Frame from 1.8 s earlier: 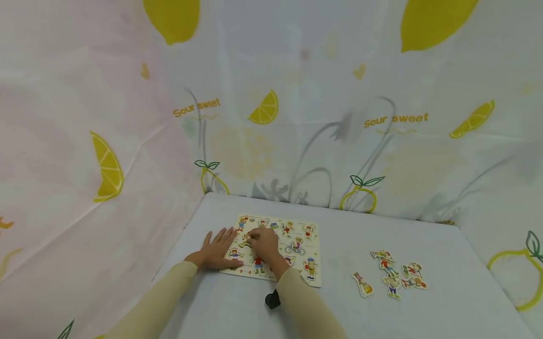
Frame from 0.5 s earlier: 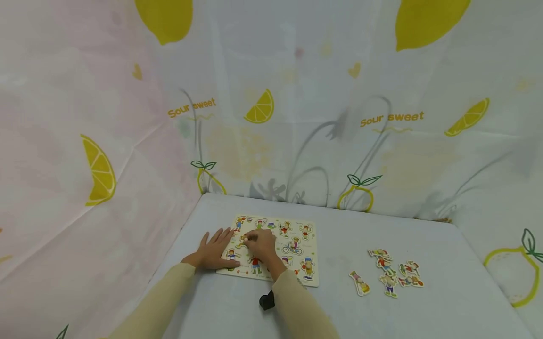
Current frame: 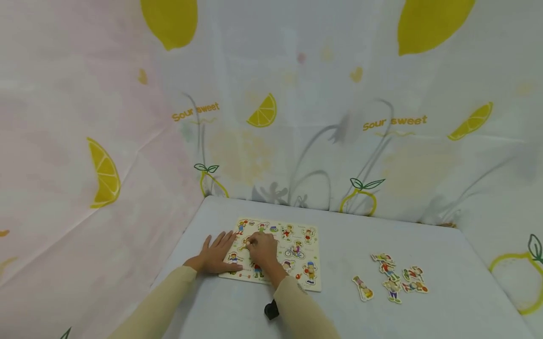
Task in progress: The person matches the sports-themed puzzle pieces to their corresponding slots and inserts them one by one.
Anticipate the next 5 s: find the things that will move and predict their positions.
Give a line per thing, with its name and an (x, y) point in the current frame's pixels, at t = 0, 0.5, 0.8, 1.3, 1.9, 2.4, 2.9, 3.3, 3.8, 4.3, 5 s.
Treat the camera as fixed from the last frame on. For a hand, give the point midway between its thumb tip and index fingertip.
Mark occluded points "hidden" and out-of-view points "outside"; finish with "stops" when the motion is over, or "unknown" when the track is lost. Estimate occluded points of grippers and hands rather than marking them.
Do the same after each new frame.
child in green shorts puzzle piece: (381, 258) (381, 258) (381, 258) (381, 258) (381, 258) (381, 258) (380, 258) (380, 258) (381, 260) (381, 252) (357, 239)
right hand: (241, 244) (243, 230) (253, 231) (285, 237) (324, 242) (347, 248) (358, 255) (373, 257) (378, 259) (377, 250) (348, 238)

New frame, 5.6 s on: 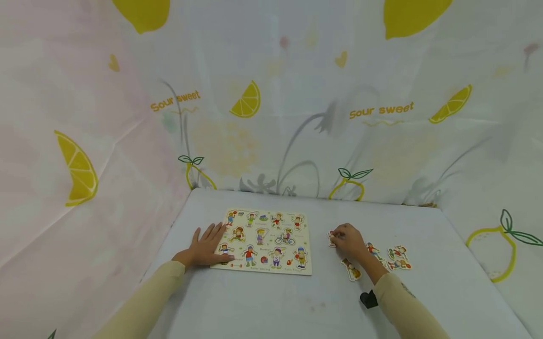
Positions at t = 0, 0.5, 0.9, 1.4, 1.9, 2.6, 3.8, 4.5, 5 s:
child in green shorts puzzle piece: (334, 237) (321, 226) (302, 221) (268, 218) (251, 221) stops
right hand: (328, 238) (317, 226) (295, 220) (260, 220) (244, 223) (244, 222) (262, 213) (281, 211) (313, 216)

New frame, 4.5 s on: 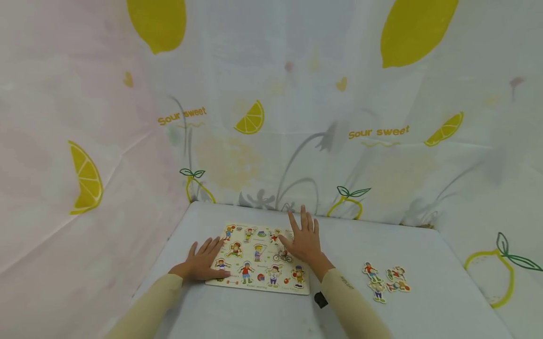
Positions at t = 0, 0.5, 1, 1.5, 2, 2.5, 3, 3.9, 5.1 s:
girl in purple puzzle piece: (349, 288) (349, 288) (349, 288) (349, 288) (349, 289) (347, 266) (340, 253) (336, 270) (302, 245)
right hand: (280, 225) (312, 231) (331, 243) (341, 266) (340, 287) (342, 265) (333, 255) (331, 269) (298, 248)

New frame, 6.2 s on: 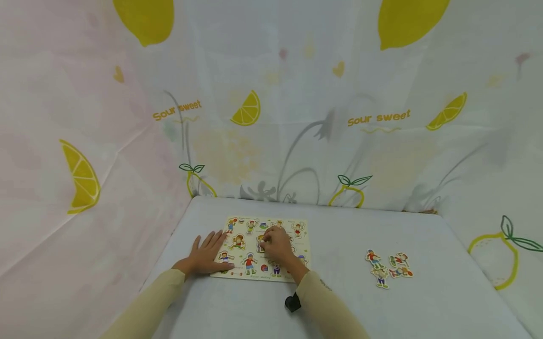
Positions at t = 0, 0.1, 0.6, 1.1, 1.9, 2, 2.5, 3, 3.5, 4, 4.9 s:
right hand: (256, 244) (256, 244) (253, 246) (253, 246) (278, 230) (283, 230) (301, 236) (312, 238) (333, 246) (355, 250) (370, 261)

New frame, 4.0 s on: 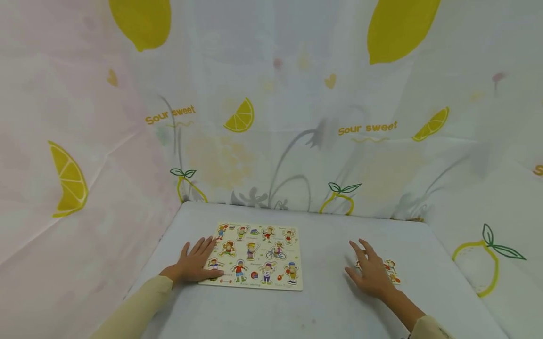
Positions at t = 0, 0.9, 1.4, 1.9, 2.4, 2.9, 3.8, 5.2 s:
red-shirted boy with blue cap puzzle piece: hidden (364, 265) (347, 243) (330, 239) (314, 242) (300, 245) (247, 245) (277, 239)
right hand: (344, 256) (360, 267) (341, 245) (325, 239) (307, 241) (294, 245) (239, 246) (269, 242)

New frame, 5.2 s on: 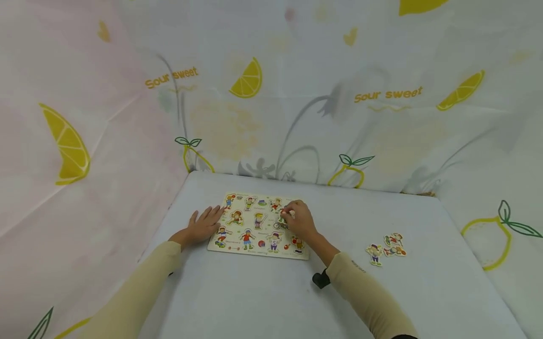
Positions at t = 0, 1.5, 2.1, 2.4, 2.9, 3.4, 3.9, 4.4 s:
red-shirted boy with blue cap puzzle piece: (285, 214) (248, 242) stops
right hand: (277, 216) (240, 243) (274, 230) (295, 229) (332, 235) (365, 241) (382, 248) (390, 255)

